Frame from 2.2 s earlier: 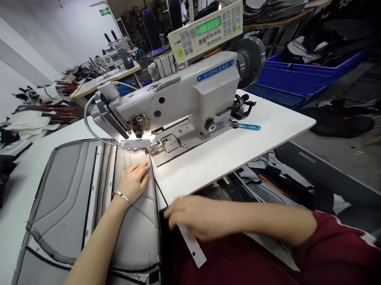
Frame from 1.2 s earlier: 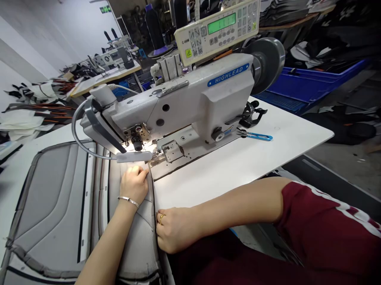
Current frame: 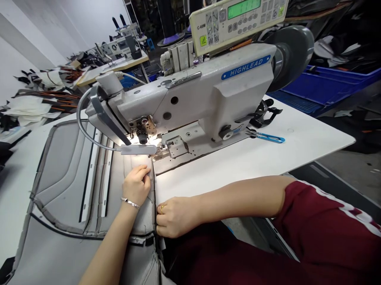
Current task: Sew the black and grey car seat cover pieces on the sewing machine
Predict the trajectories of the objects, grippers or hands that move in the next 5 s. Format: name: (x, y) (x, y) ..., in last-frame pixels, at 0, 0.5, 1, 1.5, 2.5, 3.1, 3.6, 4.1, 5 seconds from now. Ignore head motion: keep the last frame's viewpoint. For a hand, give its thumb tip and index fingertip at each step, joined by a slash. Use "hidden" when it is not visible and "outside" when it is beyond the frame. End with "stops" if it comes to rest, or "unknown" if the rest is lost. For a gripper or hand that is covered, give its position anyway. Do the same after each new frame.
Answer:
grey-backed car seat cover: (92, 220) (96, 202) (96, 201) (97, 196) (99, 191) (101, 184) (103, 182) stops
left hand: (146, 173)/(152, 170) (147, 165)/(151, 165) (149, 184)/(151, 176) (147, 173)/(153, 169) (147, 184)/(152, 178) (147, 171)/(151, 169) (143, 175)/(151, 174) (145, 171)/(153, 168) (143, 176)/(152, 167)
right hand: (160, 225)/(167, 226) (157, 218)/(166, 220) (160, 213)/(164, 216) (158, 202)/(163, 205) (154, 197)/(153, 199) (153, 189)/(153, 187) (156, 183)/(155, 186) (157, 179)/(156, 179) (165, 178)/(160, 175)

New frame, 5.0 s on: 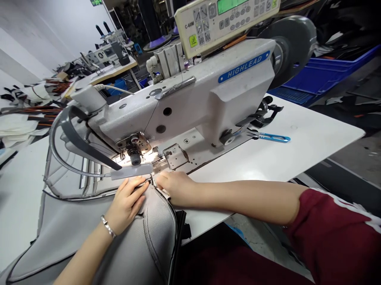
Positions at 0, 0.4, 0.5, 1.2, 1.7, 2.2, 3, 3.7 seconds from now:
grey-backed car seat cover: (95, 210) (95, 209) (96, 206) (97, 210) (97, 213) (98, 217) (101, 224) (104, 221)
left hand: (141, 196)/(149, 184) (138, 194)/(154, 190) (140, 193)/(151, 192) (146, 191)/(149, 185) (147, 194)/(153, 190) (159, 265)/(149, 218) (121, 198)/(115, 189) (144, 222)/(150, 205)
right hand: (165, 195)/(160, 192) (163, 199)/(160, 198) (161, 196)/(154, 192) (159, 204)/(156, 196) (161, 193)/(160, 197) (168, 197)/(159, 199) (148, 221)/(144, 191) (146, 258)/(136, 247)

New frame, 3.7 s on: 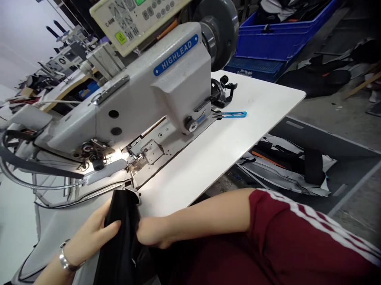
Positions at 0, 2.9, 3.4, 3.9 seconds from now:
grey-backed car seat cover: (86, 226) hidden (75, 205) (71, 219)

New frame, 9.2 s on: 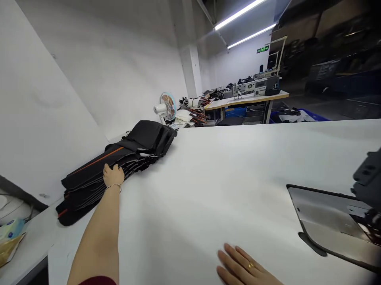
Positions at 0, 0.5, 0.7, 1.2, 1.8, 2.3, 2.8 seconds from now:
black seat cover panel with orange stripe: (120, 149) (123, 148) (121, 147) (173, 256) hidden hidden hidden
left hand: (119, 169)/(116, 166) (116, 167)/(111, 169) (105, 159)/(105, 160) (185, 211)/(186, 196) (266, 244)/(258, 231) outside outside

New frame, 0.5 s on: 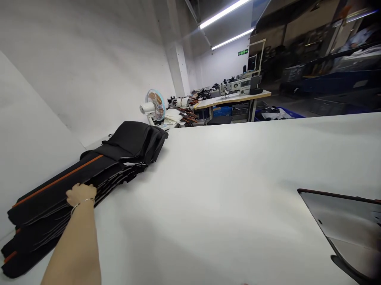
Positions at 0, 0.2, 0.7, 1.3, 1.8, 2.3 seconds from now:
left hand: (91, 183)/(85, 187) (72, 176)/(73, 177) (188, 247)/(187, 220) outside/(293, 271) unknown

